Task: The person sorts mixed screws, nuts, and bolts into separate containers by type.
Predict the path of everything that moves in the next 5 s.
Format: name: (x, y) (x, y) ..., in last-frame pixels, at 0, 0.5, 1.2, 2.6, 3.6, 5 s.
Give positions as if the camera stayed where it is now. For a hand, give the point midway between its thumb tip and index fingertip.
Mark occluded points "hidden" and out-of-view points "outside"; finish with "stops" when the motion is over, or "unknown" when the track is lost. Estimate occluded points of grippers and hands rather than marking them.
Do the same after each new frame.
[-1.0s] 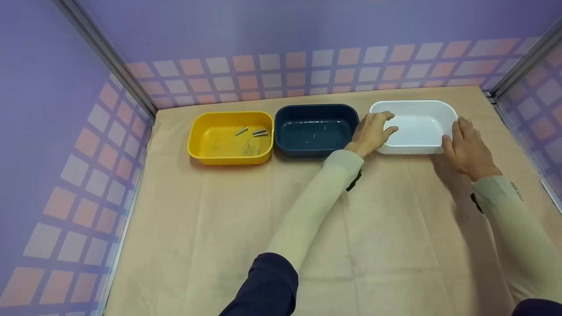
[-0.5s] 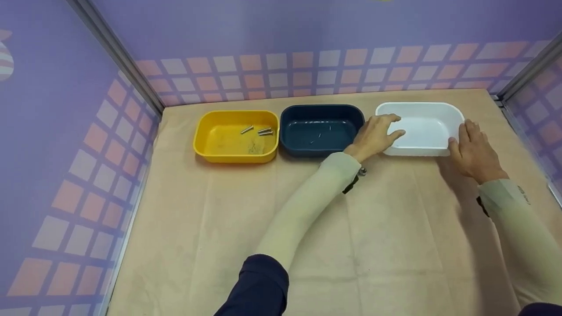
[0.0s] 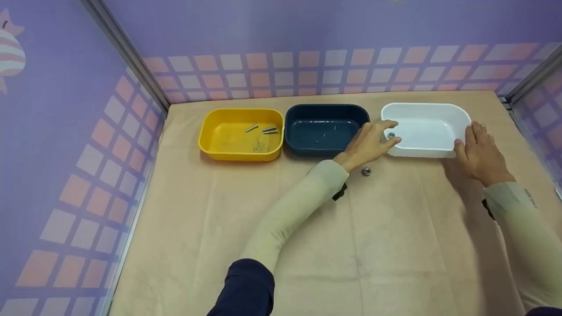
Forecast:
silver metal nut: (366, 171) (366, 171) hidden (367, 174) (381, 163) (408, 134)
left hand: (396, 129) (385, 140) (375, 158) (366, 170) (380, 161) (408, 132)

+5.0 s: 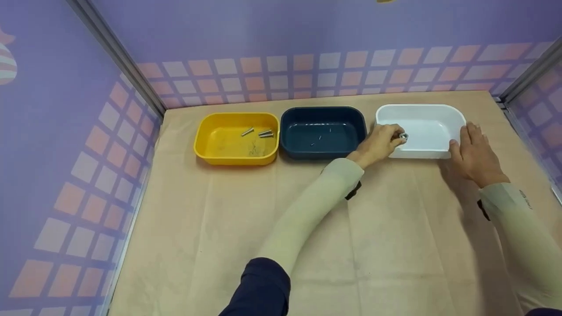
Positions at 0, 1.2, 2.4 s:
silver metal nut: (403, 136) (412, 121) hidden
left hand: (403, 134) (412, 118) (413, 118)

